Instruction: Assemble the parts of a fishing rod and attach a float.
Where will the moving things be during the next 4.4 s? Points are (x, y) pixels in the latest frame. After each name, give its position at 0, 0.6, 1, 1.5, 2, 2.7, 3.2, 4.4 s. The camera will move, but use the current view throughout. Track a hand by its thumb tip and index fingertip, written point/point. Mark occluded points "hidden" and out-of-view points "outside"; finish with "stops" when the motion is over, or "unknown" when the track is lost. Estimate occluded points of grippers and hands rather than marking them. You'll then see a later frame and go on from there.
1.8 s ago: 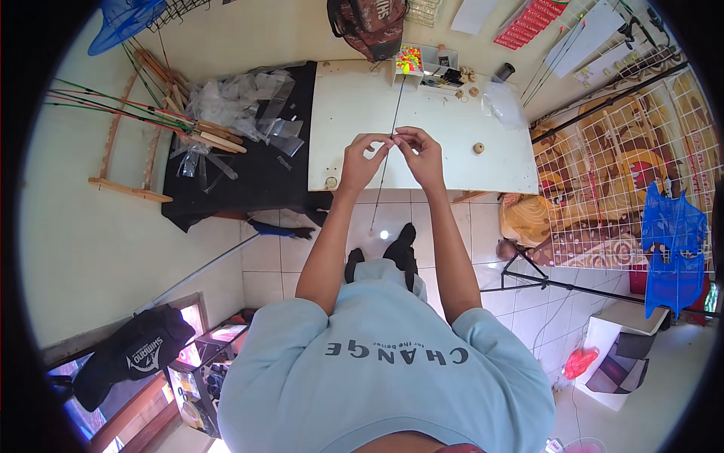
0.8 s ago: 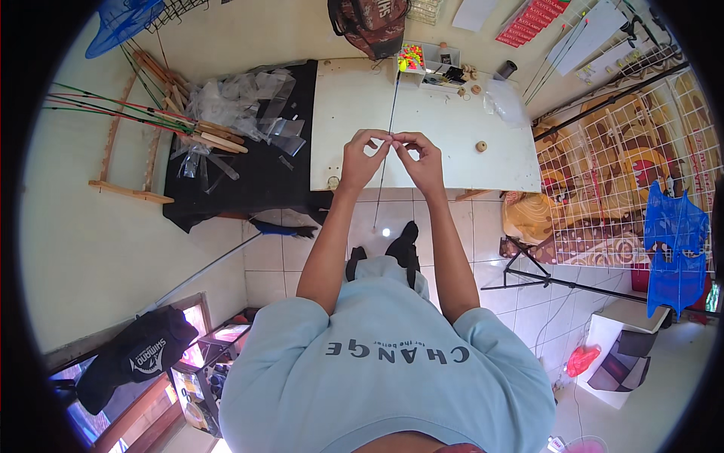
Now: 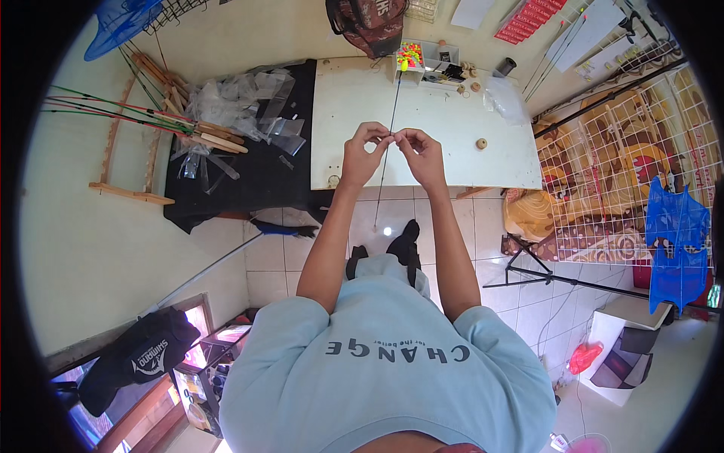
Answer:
right hand: (398, 138)/(397, 137) (400, 135)/(399, 136) (399, 135)/(398, 134) (398, 136)/(397, 137) (398, 139)/(398, 138) (398, 133)/(395, 115) (398, 121)/(401, 110) (392, 142)/(391, 140)

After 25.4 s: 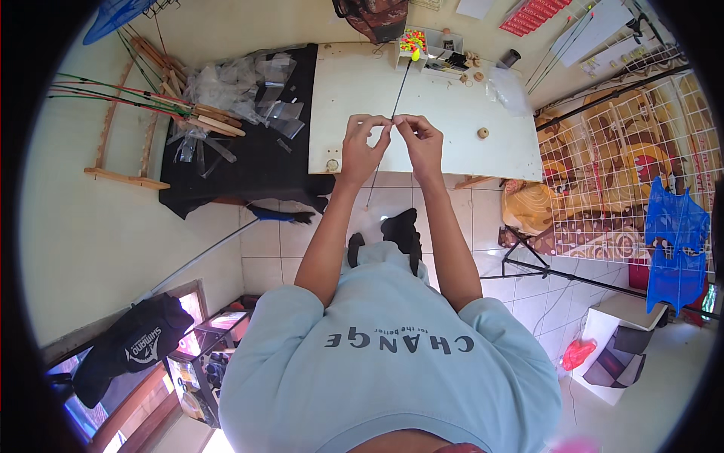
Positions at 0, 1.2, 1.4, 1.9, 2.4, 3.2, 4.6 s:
thin blue fishing rod with yellow float: (391, 121) (389, 122) (389, 124) (387, 125) (383, 114) (392, 99) (425, 70)
left hand: (388, 131)/(388, 124) (385, 128)/(383, 122) (386, 130)/(383, 121) (382, 144)/(381, 129) (381, 136)/(383, 128) (386, 153)/(387, 146) (426, 110)/(426, 104)
right hand: (397, 121)/(394, 120) (391, 129)/(391, 120) (388, 131)/(392, 120) (386, 130)/(390, 122) (386, 143)/(387, 130) (390, 111)/(391, 101) (426, 124)/(425, 105)

